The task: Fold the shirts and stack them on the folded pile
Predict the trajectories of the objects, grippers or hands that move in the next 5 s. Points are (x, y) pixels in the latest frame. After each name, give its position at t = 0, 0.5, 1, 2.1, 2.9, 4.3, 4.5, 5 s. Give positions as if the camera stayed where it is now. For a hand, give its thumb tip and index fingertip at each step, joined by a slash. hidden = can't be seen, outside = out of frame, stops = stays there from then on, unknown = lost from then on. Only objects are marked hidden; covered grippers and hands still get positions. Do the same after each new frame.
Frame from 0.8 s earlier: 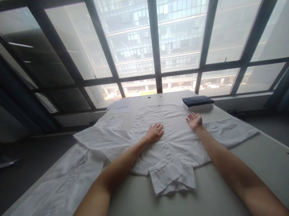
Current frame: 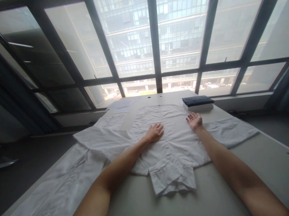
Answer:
right hand: (198, 114)/(193, 112) (199, 114)/(197, 111) (198, 113)/(191, 111) (178, 114)/(172, 114) (195, 115)/(189, 114) (187, 116)/(182, 114) (194, 116)/(188, 113) (193, 115)/(186, 113)

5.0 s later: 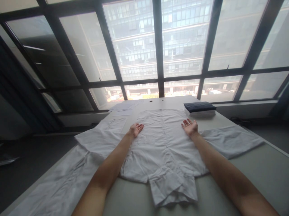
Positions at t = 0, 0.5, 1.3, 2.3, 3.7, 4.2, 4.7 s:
white long-sleeved shirt: (166, 144) (166, 144) (166, 144) (166, 144) (166, 144) (165, 139) (165, 138)
left hand: (140, 124)/(140, 122) (154, 124)/(153, 120) (149, 124)/(149, 121) (159, 120)/(161, 119) (155, 110)/(156, 109) (143, 108)/(143, 106) (163, 115)/(163, 112)
right hand: (195, 121)/(188, 119) (194, 120)/(188, 118) (185, 119)/(180, 118) (167, 117)/(163, 118) (173, 107)/(169, 107) (179, 106)/(177, 105) (166, 113)/(166, 112)

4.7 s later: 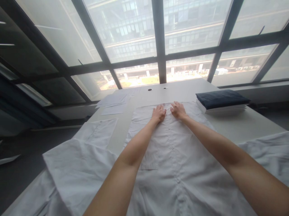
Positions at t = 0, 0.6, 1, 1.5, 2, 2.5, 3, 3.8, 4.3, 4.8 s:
left hand: (167, 111)/(166, 107) (160, 110)/(158, 107) (162, 113)/(159, 109) (164, 113)/(161, 109) (164, 113)/(163, 109) (171, 120)/(169, 114) stops
right hand: (171, 108)/(171, 106) (180, 108)/(179, 107) (173, 110)/(172, 107) (174, 109)/(175, 106) (178, 109)/(177, 104) (177, 107)/(171, 104) (185, 100)/(178, 99) (192, 109)/(181, 107) (185, 122)/(173, 124) (224, 118)/(215, 115)

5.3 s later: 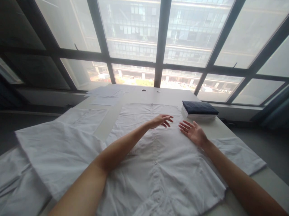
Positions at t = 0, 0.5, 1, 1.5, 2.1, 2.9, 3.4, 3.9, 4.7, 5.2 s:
white long-sleeved shirt: (155, 150) (155, 150) (155, 150) (155, 150) (155, 150) (153, 149) (155, 154) (154, 152) (158, 159) (156, 156)
left hand: (170, 119)/(173, 120) (167, 119)/(170, 120) (145, 120)/(148, 120) (125, 121)/(130, 119) (139, 139)/(146, 137) (141, 137)/(147, 135) (141, 137)/(147, 136) (141, 137)/(146, 136) (144, 134)/(151, 130) (160, 150)/(165, 151)
right hand: (193, 121)/(185, 120) (188, 124)/(183, 122) (186, 126)/(184, 123) (185, 126)/(183, 123) (192, 123)/(188, 121) (240, 148)/(244, 152) (252, 139)/(251, 139) (225, 143)/(223, 142) (227, 162)/(220, 140) (209, 163)/(200, 159)

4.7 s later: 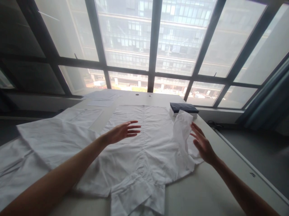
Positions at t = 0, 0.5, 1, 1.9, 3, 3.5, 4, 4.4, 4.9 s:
left hand: (132, 124)/(139, 123) (144, 136)/(150, 139) (142, 131)/(141, 126) (126, 124)/(125, 121) (121, 104)/(122, 103) (121, 116)/(120, 114) unknown
right hand: (193, 141)/(190, 126) (182, 145)/(177, 144) (200, 131)/(196, 131) (189, 137)/(185, 135) (176, 122)/(172, 127) (173, 130)/(171, 129) (175, 130)/(173, 128) stops

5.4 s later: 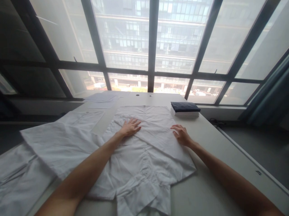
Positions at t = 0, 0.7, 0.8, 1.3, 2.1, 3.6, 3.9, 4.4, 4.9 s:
left hand: (140, 127)/(141, 122) (123, 121)/(121, 120) (122, 121)/(120, 119) (162, 143)/(167, 136) (192, 178)/(197, 162) (184, 153)/(185, 140) (185, 155)/(183, 140) (188, 170)/(191, 152) (186, 174)/(194, 157)
right hand: (174, 132)/(170, 129) (177, 131)/(174, 129) (176, 131)/(174, 129) (178, 128)/(175, 127) (177, 129)/(175, 127) (189, 120)/(182, 121) (192, 118)/(181, 119) (186, 120)/(177, 123) (181, 127)/(173, 133)

